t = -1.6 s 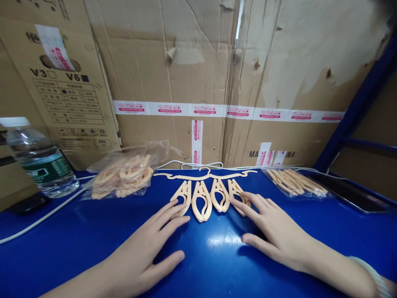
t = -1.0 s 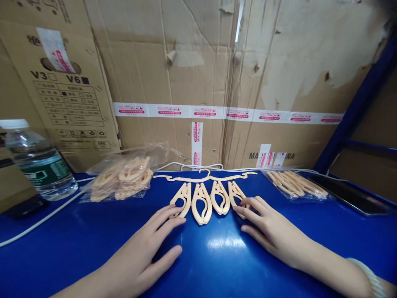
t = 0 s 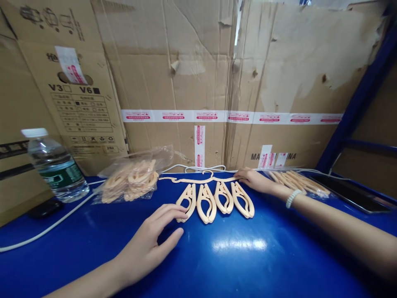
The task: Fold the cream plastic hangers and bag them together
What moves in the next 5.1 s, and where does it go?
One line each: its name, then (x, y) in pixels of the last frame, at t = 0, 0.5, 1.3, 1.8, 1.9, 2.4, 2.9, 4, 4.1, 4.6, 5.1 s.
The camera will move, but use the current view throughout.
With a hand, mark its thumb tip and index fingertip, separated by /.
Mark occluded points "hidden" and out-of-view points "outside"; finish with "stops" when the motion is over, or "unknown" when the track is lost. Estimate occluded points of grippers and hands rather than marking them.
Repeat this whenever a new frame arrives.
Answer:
cream folding plastic hanger: (211, 179) (222, 170) (214, 204) (212, 205) (213, 205) (210, 200) (218, 251) (217, 238) (217, 243) (227, 242) (262, 200)
left hand: (180, 227)/(188, 222) (178, 220)/(186, 215) (180, 233)/(179, 199) (181, 227)/(186, 212) (181, 227)/(185, 212) (181, 223)/(183, 210) (194, 228)/(186, 204) (205, 284)/(208, 219) (204, 295)/(210, 222) outside/(208, 227) (195, 288)/(199, 222)
right hand: (239, 178)/(234, 179) (256, 173)/(254, 174) (261, 213)/(252, 211) (264, 215)/(250, 211) (270, 213)/(255, 209) (256, 213)/(249, 199) (248, 216)/(252, 206) (247, 276)/(225, 233) (247, 280)/(224, 237) (256, 273)/(231, 232) (262, 202)/(257, 197)

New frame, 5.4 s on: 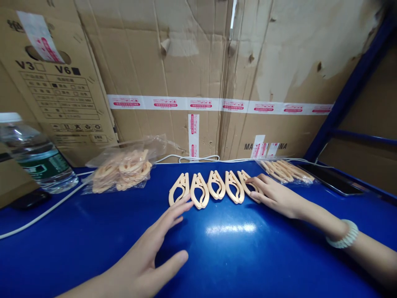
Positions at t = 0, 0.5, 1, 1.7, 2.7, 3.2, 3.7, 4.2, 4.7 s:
cream folding plastic hanger: (251, 186) (248, 183) (239, 174) (234, 173) stops
cream folding plastic hanger: (234, 187) (234, 187) (222, 175) (219, 172) stops
cream folding plastic hanger: (199, 190) (199, 190) (193, 185) (192, 178) stops
cream folding plastic hanger: (179, 190) (179, 190) (177, 176) (175, 173) stops
clear plastic bag: (129, 157) (129, 157) (129, 157) (133, 158) (221, 229) (216, 227) (212, 234) (210, 232) (211, 227)
left hand: (184, 252)/(191, 205) (190, 236)/(191, 199) (200, 206)/(194, 182) (149, 164)/(144, 142) (195, 240)/(194, 238) (205, 233)/(211, 239) (207, 242)/(215, 245) (208, 245)/(215, 249) (213, 244)/(222, 249)
right hand: (250, 192)/(246, 184) (240, 217)/(229, 189) (218, 203)/(211, 181) (223, 203)/(215, 186) (227, 208)/(216, 192) (227, 247)/(222, 218) (227, 228)/(219, 228) (221, 240)/(224, 249) (220, 239)/(221, 242)

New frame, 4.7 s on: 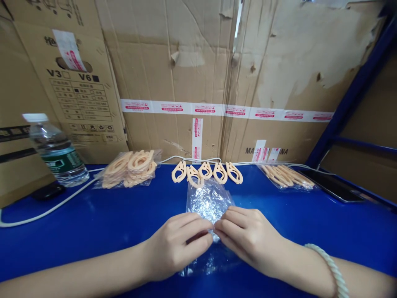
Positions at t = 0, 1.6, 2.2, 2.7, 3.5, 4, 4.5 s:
cream folding plastic hanger: (234, 173) (253, 279) (230, 214) (228, 211) stops
cream folding plastic hanger: (220, 173) (220, 173) (220, 173) (220, 173) (252, 186) (227, 195) (199, 206)
clear plastic bag: (210, 222) (224, 234) (217, 229) (221, 237) (221, 237) (223, 236) (218, 231)
left hand: (211, 236)/(219, 242) (212, 256)/(223, 249) (213, 256)/(221, 249) (210, 248)/(222, 246) (203, 246)/(221, 248) (204, 245)/(220, 243) (203, 245)/(219, 242)
right hand: (217, 232)/(218, 237) outside (228, 251)/(236, 260) (234, 181)/(224, 178) (269, 184)/(261, 186) unknown

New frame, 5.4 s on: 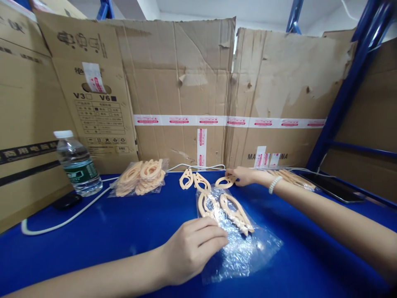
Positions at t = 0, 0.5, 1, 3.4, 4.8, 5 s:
cream folding plastic hanger: (226, 181) (263, 189) (241, 256) (209, 205) hidden hidden
cream folding plastic hanger: (202, 183) (202, 183) (202, 183) (202, 183) (207, 183) (218, 181)
cream folding plastic hanger: (186, 179) (186, 179) (186, 179) hidden (231, 210) (231, 210)
left hand: (220, 244)/(232, 245) (221, 246)/(231, 244) (217, 244)/(229, 241) (216, 239)/(229, 235) (221, 246)/(230, 244) (220, 245)/(230, 244)
right hand: (237, 183)/(226, 178) (284, 190)/(282, 188) (250, 284)/outside unknown

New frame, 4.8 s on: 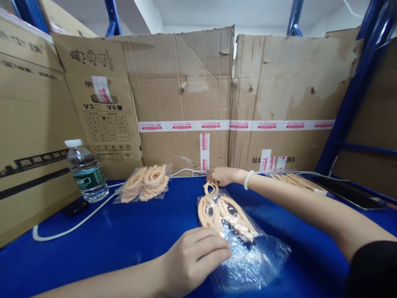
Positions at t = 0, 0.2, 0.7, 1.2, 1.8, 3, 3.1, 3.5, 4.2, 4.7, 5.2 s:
cream folding plastic hanger: (211, 188) (222, 186) (279, 238) (258, 292) (240, 236) hidden hidden hidden hidden hidden hidden
clear plastic bag: (239, 240) (240, 243) (244, 248) (237, 250) (230, 250) (228, 231) (227, 230) (225, 226) (183, 244) (113, 235) (117, 229)
left hand: (225, 258)/(235, 256) (224, 257)/(235, 256) (217, 240)/(223, 249) (214, 230)/(216, 235) (218, 251)/(225, 253) (204, 232)/(204, 236) (204, 230)/(202, 233) (204, 224)/(204, 221) (158, 243)/(173, 222) (88, 238)/(108, 218) (98, 229)/(115, 214)
right hand: (217, 185)/(210, 187) (234, 186)/(229, 187) (323, 253)/(310, 252) outside (279, 265)/(249, 248) (257, 234)/(264, 236) (259, 237)/(262, 231) (257, 238)/(247, 234) (207, 251)/(205, 239) (138, 241)/(138, 226) (147, 225)/(145, 218)

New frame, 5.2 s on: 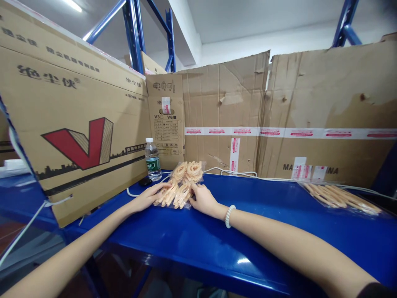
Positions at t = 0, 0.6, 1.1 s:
left hand: (165, 192)/(172, 186) (164, 188)/(170, 185) (174, 201)/(181, 199)
right hand: (192, 198)/(190, 194) (193, 202)/(193, 197) (197, 217)/(185, 213)

